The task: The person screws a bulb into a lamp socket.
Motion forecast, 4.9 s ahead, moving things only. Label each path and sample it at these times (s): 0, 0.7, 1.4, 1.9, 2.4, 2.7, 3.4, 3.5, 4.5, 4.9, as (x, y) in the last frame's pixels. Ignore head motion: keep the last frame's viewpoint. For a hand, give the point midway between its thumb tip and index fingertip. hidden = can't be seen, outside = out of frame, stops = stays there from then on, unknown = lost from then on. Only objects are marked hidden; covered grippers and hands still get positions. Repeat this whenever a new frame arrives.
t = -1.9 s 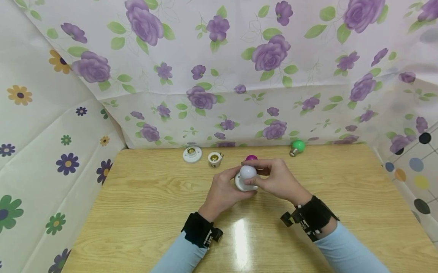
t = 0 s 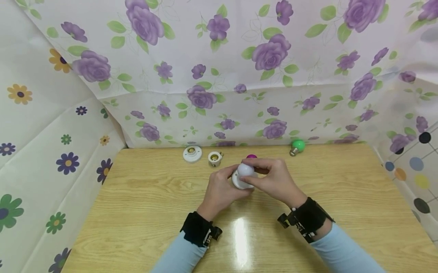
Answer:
white light bulb: (246, 171) (246, 170) (240, 163) (242, 164) (243, 165) (245, 166) (252, 167) (254, 165) (324, 144) (327, 148)
wide round white lamp socket: (241, 180) (242, 179) (241, 175) (243, 176) (245, 176) (246, 177) (250, 177) (252, 177) (314, 152) (319, 157)
left hand: (245, 176) (242, 176) (237, 171) (239, 172) (240, 174) (241, 176) (238, 171) (235, 169) (218, 163) (218, 163)
right hand: (241, 170) (241, 169) (248, 169) (247, 174) (245, 174) (244, 175) (249, 175) (251, 174) (311, 154) (316, 158)

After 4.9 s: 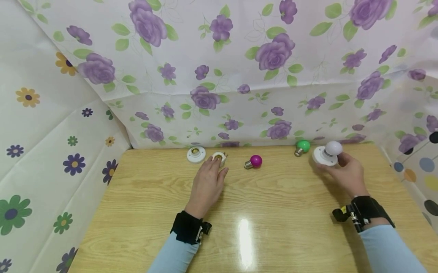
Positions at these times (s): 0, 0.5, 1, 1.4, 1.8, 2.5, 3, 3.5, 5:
white light bulb: (333, 149) (328, 151) (323, 152) (324, 154) (326, 155) stops
right hand: (322, 158) (318, 162) (315, 162) (315, 164) (316, 166) (320, 162) (308, 146) (284, 154) (264, 163)

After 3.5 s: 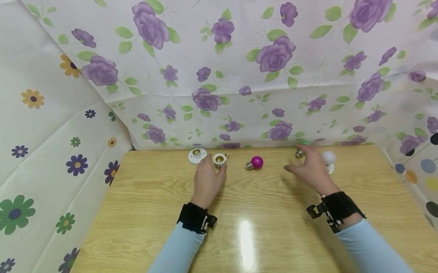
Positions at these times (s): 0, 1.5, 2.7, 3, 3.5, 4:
small white lamp socket: (220, 160) (218, 160) (219, 161) (220, 162) (223, 163) (228, 165)
magenta light bulb: (257, 162) (257, 162) (256, 163) (256, 164) (261, 167) (266, 163)
left hand: (216, 160) (217, 160) (218, 160) (220, 160) (223, 162) (228, 164)
right hand: (285, 155) (266, 164) (250, 162) (250, 164) (254, 167) (260, 164)

